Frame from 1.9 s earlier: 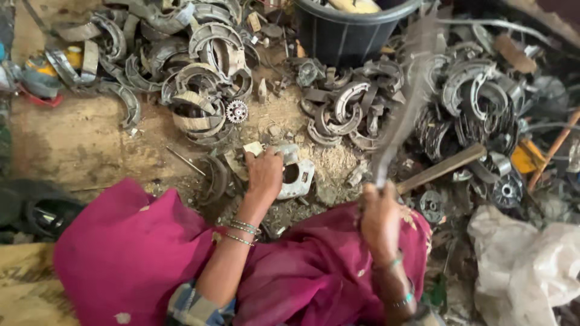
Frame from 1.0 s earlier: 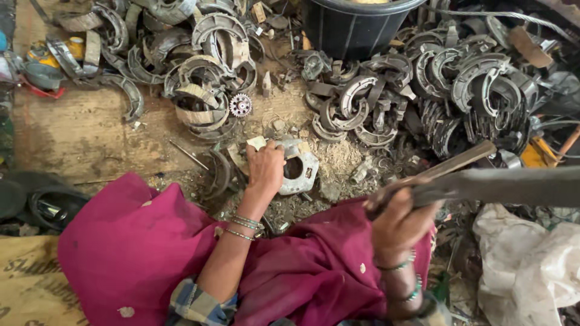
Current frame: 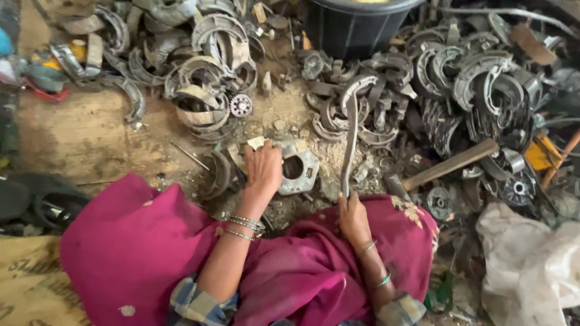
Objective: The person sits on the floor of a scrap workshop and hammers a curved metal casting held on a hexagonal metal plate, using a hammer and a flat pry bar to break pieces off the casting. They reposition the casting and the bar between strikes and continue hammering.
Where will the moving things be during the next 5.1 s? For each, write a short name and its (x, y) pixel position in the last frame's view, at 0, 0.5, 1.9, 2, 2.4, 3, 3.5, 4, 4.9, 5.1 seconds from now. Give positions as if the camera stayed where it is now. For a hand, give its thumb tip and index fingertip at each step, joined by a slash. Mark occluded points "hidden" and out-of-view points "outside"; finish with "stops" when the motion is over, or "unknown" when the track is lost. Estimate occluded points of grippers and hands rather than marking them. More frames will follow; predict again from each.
long flat metal blade: (351, 152) (315, 163) (318, 162) (318, 161) (317, 161) (308, 159) (321, 142) (479, 154) (330, 145) (472, 142)
curved metal brake shoe casting: (275, 149) (284, 151) (271, 136) (271, 135) (272, 140) (274, 141) (278, 144) (278, 145) (274, 144) (277, 147)
left hand: (279, 158)/(277, 156) (292, 160)/(286, 143) (268, 126)/(260, 133) (268, 125)/(262, 136) (268, 125)/(265, 149) (270, 126)/(264, 148) (270, 126)/(265, 149) (276, 130)/(267, 152) (271, 129)/(262, 151) (277, 132)/(266, 154)
right hand: (339, 196)/(343, 199) (322, 199)/(327, 206) (321, 199)/(327, 203) (321, 198)/(327, 203) (321, 198)/(327, 203) (317, 203)/(326, 201) (331, 202)/(334, 199) (354, 205)/(350, 201) (330, 202)/(331, 203) (376, 195)/(369, 195)

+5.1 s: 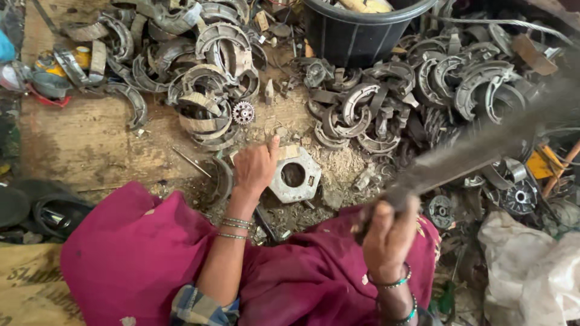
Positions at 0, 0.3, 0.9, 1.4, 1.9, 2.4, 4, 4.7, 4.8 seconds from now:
long flat metal blade: (473, 152) (305, 164) (305, 162) (425, 144) (506, 202) (387, 126) (321, 148) (310, 167) (329, 160)
right hand: (378, 203)/(371, 203) (324, 203)/(326, 208) (320, 200)/(324, 203) (351, 201)/(348, 200) (405, 215)/(394, 205) (357, 203)/(358, 203) (330, 201)/(330, 204) (314, 205)/(318, 205) (328, 202)/(328, 205)

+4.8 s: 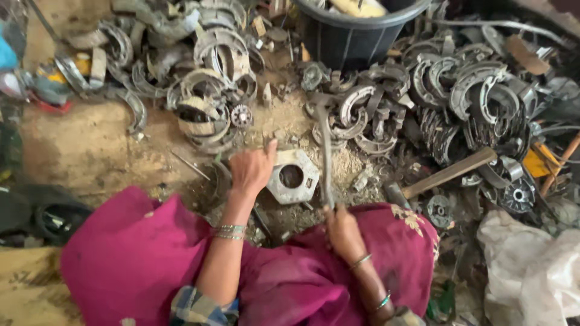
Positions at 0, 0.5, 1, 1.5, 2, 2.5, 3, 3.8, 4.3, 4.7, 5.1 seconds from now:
long flat metal blade: (327, 161) (308, 161) (489, 221) (439, 143) (351, 149) (307, 174) (331, 159) (306, 165) (315, 157) (495, 205) (334, 137)
curved metal brake shoe casting: (274, 158) (276, 159) (275, 157) (272, 155) (273, 155) (263, 152) (276, 157) (281, 158) (285, 157) (282, 159) (280, 160)
left hand: (274, 142)/(262, 167) (274, 144)/(264, 172) (277, 143)/(265, 165) (270, 140)/(260, 164) (268, 139)/(258, 163) (258, 137)/(251, 163) (267, 146)/(260, 162) (285, 164)/(278, 147) (291, 167)/(288, 150) (291, 168)/(285, 154) (291, 168)/(284, 158)
right hand: (327, 203)/(327, 207) (313, 215)/(318, 200) (379, 207)/(371, 202) (372, 204)/(368, 200) (344, 212)/(343, 215) (312, 215)/(319, 215) (319, 207)/(321, 205) (309, 206)/(317, 204) (314, 202)/(320, 201) (367, 213)/(365, 208) (333, 208)/(335, 207)

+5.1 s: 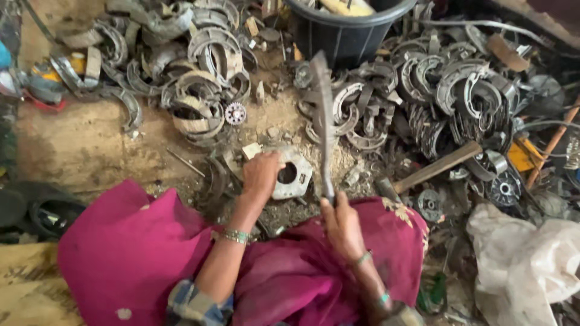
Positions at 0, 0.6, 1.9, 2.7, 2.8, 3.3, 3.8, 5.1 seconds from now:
long flat metal blade: (326, 134) (332, 153) (317, 164) (349, 127) (429, 119) (322, 153) (317, 146) (303, 158)
left hand: (285, 166)/(278, 157) (283, 166)/(277, 156) (284, 169)/(279, 162) (282, 173)/(276, 169) (283, 173)/(278, 167) (277, 168)/(276, 166) (281, 168)/(279, 165) (284, 172)/(280, 165)
right hand: (326, 204)/(328, 203) (327, 202)/(331, 205) (318, 206)/(320, 209) (341, 189)/(345, 194) (376, 182)/(369, 183) (326, 200)/(329, 200) (324, 200)/(327, 204) (323, 194)/(327, 192)

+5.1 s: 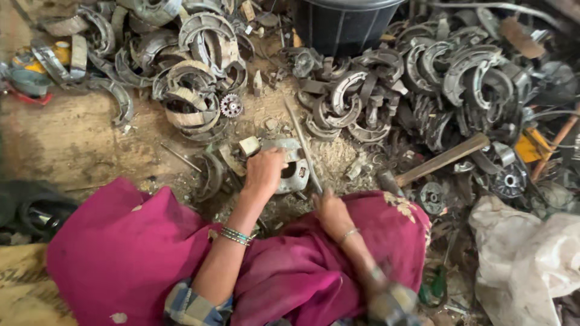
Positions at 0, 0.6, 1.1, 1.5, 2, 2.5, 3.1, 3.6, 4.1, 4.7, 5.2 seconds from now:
long flat metal blade: (304, 149) (418, 122) (491, 171) (339, 144) (327, 139) (494, 167) (470, 129) (368, 129) (308, 164) (418, 146) (321, 156)
left hand: (284, 164)/(280, 157) (286, 164)/(281, 157) (287, 164)/(280, 156) (286, 164)/(279, 158) (286, 162)/(278, 159) (287, 162)/(281, 154) (287, 161)/(281, 154) (283, 156)/(279, 152) (284, 162)/(274, 159) (283, 161)/(278, 152) (277, 170)/(268, 158)
right hand: (324, 187)/(328, 185) (348, 191)/(348, 188) (411, 200)/(398, 185) (334, 193)/(337, 196) (335, 193)/(333, 199) (413, 201)/(397, 189) (395, 190)/(383, 189) (354, 190)/(351, 198) (337, 191)/(334, 201) (356, 197)/(347, 195) (319, 200)/(319, 208)

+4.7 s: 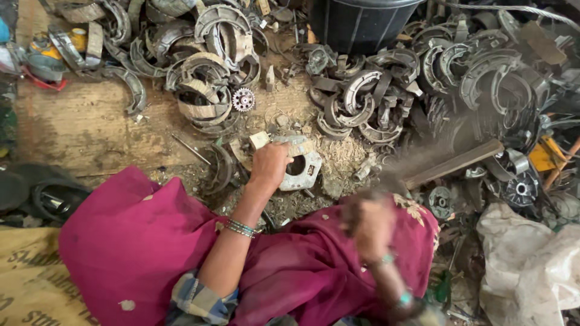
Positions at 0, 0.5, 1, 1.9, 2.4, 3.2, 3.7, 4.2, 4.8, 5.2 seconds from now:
long flat metal blade: (430, 149) (329, 155) (341, 147) (470, 151) (445, 135) (312, 157) (325, 131) (479, 160) (483, 146) (348, 130)
curved metal brake shoe casting: (287, 149) (285, 154) (276, 142) (280, 147) (281, 142) (280, 138) (284, 144) stops
left hand: (291, 158)/(287, 149) (285, 166)/(276, 154) (277, 129)/(270, 150) (283, 129)/(273, 149) (279, 124)/(273, 148) (281, 120)/(274, 140) (286, 123)/(277, 144) (290, 126)/(278, 147) stops
right hand: (364, 198)/(355, 195) (326, 199)/(325, 207) (329, 200)/(327, 203) (350, 207)/(346, 207) (360, 207)/(351, 205) (321, 200)/(326, 198) (319, 199)/(326, 199) (360, 192)/(351, 196) (368, 194)/(360, 190) (342, 195)/(339, 199)

